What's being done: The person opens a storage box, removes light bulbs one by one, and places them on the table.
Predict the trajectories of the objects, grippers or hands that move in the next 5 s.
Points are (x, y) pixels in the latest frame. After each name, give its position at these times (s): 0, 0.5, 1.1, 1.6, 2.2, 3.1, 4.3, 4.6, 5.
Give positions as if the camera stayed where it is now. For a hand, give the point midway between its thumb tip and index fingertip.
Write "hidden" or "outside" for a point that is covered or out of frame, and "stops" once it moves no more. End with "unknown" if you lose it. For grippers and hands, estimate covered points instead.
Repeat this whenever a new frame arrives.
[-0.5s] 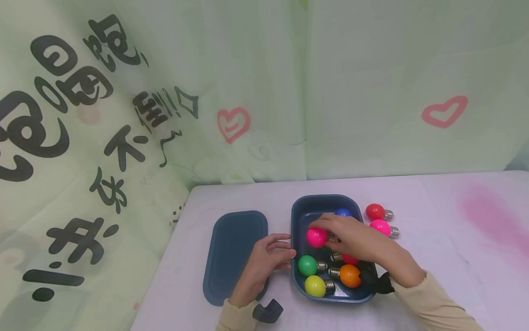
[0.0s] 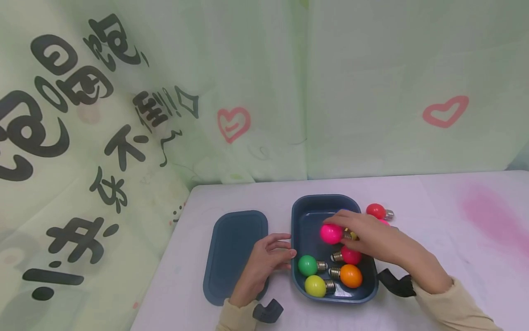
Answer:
pink light bulb: (333, 234) (348, 233) (364, 235) (377, 237) (391, 244) stops
right hand: (337, 236) (352, 236) (369, 237) (382, 239) (393, 247) (392, 253) (392, 248) (385, 246) (371, 244)

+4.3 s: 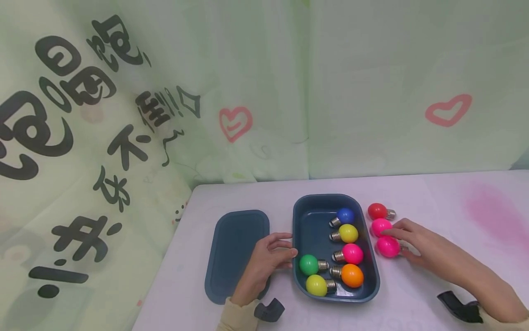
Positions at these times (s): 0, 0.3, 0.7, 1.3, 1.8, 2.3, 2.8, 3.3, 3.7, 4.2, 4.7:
right hand: (393, 248) (387, 246) (373, 244) (353, 247) (338, 249) (329, 251) (318, 257) (314, 260) stops

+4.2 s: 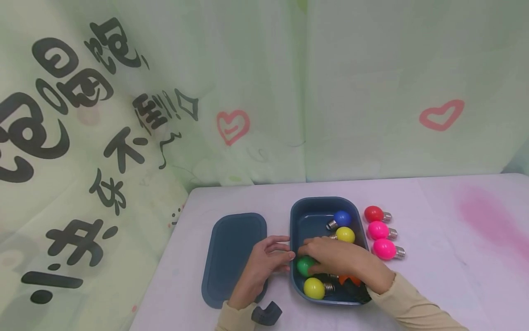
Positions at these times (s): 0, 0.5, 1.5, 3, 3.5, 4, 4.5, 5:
green light bulb: (307, 267) (308, 264) (335, 256) (381, 256) (391, 262) (392, 267) stops
right hand: (309, 265) (310, 263) (336, 259) (383, 263) (393, 266) (393, 271) stops

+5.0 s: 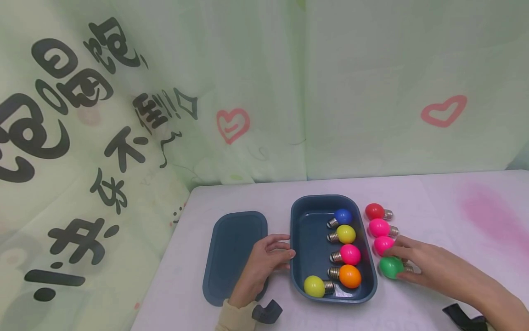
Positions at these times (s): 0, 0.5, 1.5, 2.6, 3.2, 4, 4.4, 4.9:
yellow light bulb: (317, 286) (317, 286) (317, 286) (315, 286) (313, 285) (317, 278) (330, 272) (353, 265)
right hand: (395, 269) (391, 268) (350, 268) (318, 284) (314, 286) (319, 282) (332, 278) (355, 271)

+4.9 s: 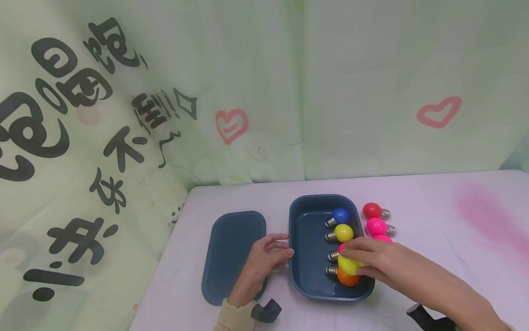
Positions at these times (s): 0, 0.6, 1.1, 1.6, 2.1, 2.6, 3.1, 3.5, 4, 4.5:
yellow light bulb: (351, 263) (374, 264) (388, 270) (397, 279) (396, 287) stops
right hand: (353, 269) (374, 270) (389, 274) (397, 283) (395, 291) (396, 292) (393, 285) (377, 275) (359, 275) (347, 275)

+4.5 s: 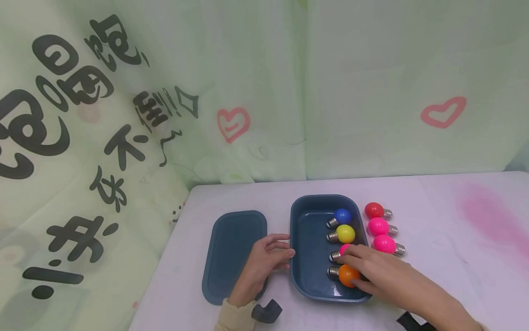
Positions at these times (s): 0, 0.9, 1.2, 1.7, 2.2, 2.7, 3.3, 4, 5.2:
orange light bulb: (347, 276) (344, 279) (345, 277) (355, 266) (378, 261) (403, 263) (430, 273) (437, 281) (434, 289)
right hand: (349, 276) (345, 284) (346, 284) (358, 275) (380, 268) (401, 270) (426, 279) (432, 287) (397, 263)

